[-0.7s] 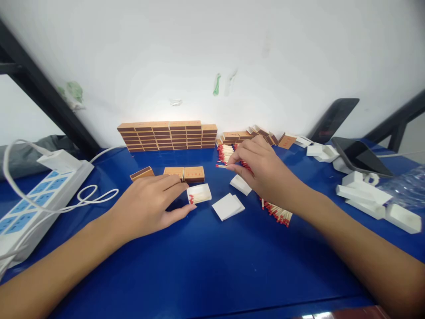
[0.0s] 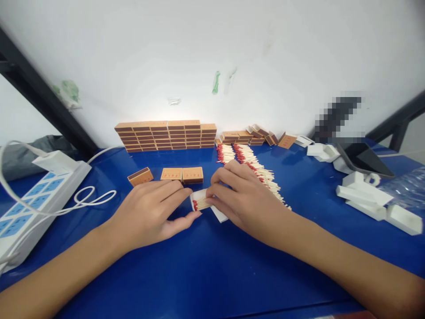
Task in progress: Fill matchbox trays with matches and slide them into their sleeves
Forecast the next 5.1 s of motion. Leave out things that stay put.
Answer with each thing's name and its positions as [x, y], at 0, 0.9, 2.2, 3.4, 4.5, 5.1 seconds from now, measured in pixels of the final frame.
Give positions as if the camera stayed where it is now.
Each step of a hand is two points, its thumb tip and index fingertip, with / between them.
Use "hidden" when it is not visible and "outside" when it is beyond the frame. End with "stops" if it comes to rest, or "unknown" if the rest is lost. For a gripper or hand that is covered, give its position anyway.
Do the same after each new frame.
white matchbox tray: [202, 199] [198, 194] [199, 191] [196, 196] [196, 191] [197, 190]
red-tipped match: hidden hidden [232, 169] [214, 181] [216, 177] [217, 178]
left hand: [197, 208]/[190, 198] [192, 202]/[185, 195] [191, 202]/[184, 192] [189, 206]/[185, 195] [187, 197]/[184, 187] [187, 197]/[185, 187]
right hand: [208, 194]/[209, 200] [234, 165]/[234, 167] [236, 168]/[239, 169] [221, 179]/[225, 183] [224, 175]/[226, 179] [223, 177]/[226, 180]

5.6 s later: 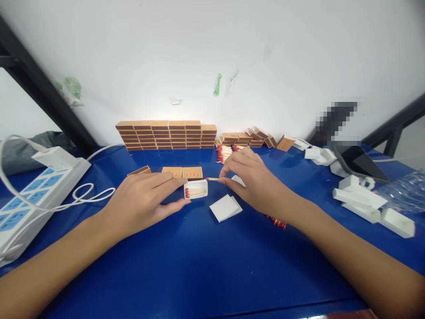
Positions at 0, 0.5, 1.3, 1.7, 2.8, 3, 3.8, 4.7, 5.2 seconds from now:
white matchbox tray: [196, 189] [195, 188] [196, 190] [198, 195] stops
left hand: [186, 196]/[183, 186] [185, 195]/[183, 186] [188, 198]/[183, 187] [191, 203]/[187, 191] [189, 207]/[185, 196] stops
right hand: [222, 178]/[223, 182] [222, 177]/[224, 181] [215, 179]/[217, 181] [208, 186]/[208, 192] [232, 163]/[233, 164] [233, 162]/[235, 165] [232, 163]/[234, 167] [230, 161]/[229, 165] [231, 163]/[228, 165]

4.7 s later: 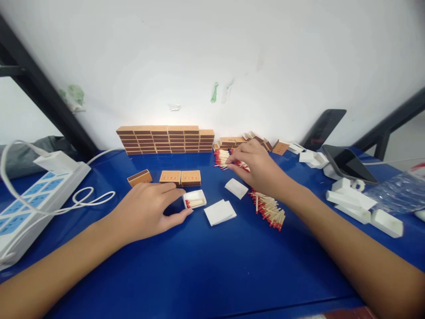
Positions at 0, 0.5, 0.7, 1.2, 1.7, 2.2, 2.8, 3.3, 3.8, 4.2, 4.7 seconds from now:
red-tipped match: hidden [225, 169] [226, 170] [200, 190] hidden hidden hidden hidden hidden hidden hidden
red-tipped match: hidden hidden hidden hidden hidden [226, 168] [218, 174] hidden hidden hidden hidden
red-tipped match: hidden hidden hidden hidden hidden hidden hidden hidden hidden [225, 168] [197, 198]
right hand: [228, 165]/[226, 168] [229, 167]/[225, 168] [228, 167]/[229, 170] [203, 186]/[205, 194] [230, 161]/[226, 165] [229, 166]/[226, 166] [221, 170]/[222, 174] [205, 183]/[205, 189] [229, 166]/[230, 167] [229, 165]/[231, 170] [202, 194]/[202, 198]

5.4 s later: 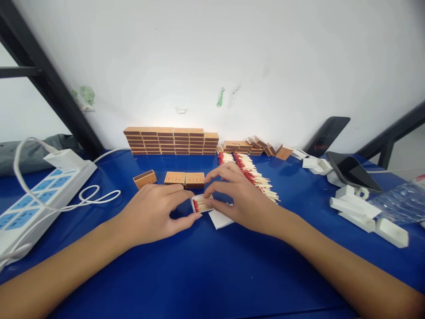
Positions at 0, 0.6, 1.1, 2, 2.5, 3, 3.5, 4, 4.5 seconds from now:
red-tipped match: hidden hidden [232, 170] [202, 196] hidden hidden hidden hidden hidden
red-tipped match: hidden hidden hidden hidden hidden hidden [229, 171] [229, 173] [217, 178]
right hand: [207, 199]/[206, 201] [233, 170]/[233, 171] [234, 169]/[235, 170] [208, 189]/[209, 195] [207, 193]/[207, 199] [236, 164]/[235, 167] [231, 170]/[233, 171] [232, 172]/[235, 173] [220, 177]/[222, 180]

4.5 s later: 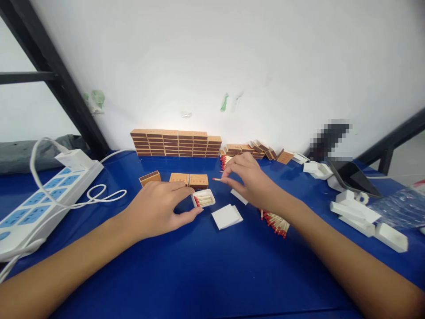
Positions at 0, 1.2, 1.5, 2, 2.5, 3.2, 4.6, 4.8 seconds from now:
red-tipped match: hidden [228, 171] [227, 173] [224, 175] [205, 192] hidden hidden hidden
red-tipped match: hidden hidden hidden hidden hidden [231, 172] [208, 192] hidden
right hand: [223, 179]/[225, 182] [232, 172]/[231, 172] [231, 172]/[232, 174] [226, 173]/[228, 175] [208, 188]/[210, 192] [232, 172]/[236, 173] [213, 193]/[216, 197] [210, 197]/[212, 200]

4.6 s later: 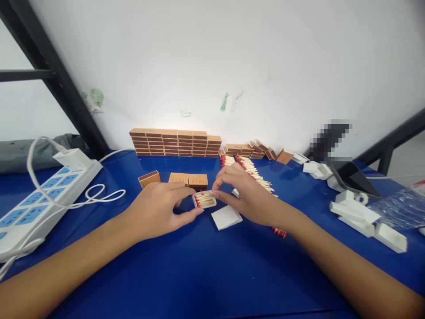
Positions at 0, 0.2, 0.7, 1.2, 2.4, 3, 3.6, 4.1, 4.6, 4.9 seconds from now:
red-tipped match: hidden hidden hidden [232, 175] [206, 195] hidden hidden hidden hidden hidden
red-tipped match: hidden hidden hidden hidden hidden hidden [229, 174] [236, 183] [231, 177] [231, 176]
right hand: [213, 193]/[215, 197] [209, 197]/[211, 200] [213, 195]/[213, 199] [235, 174]/[236, 174] [212, 198]/[209, 198] [237, 169]/[238, 168] [234, 171]/[236, 175] [239, 176]/[239, 176] [236, 179]/[236, 182] [234, 178]/[237, 182]

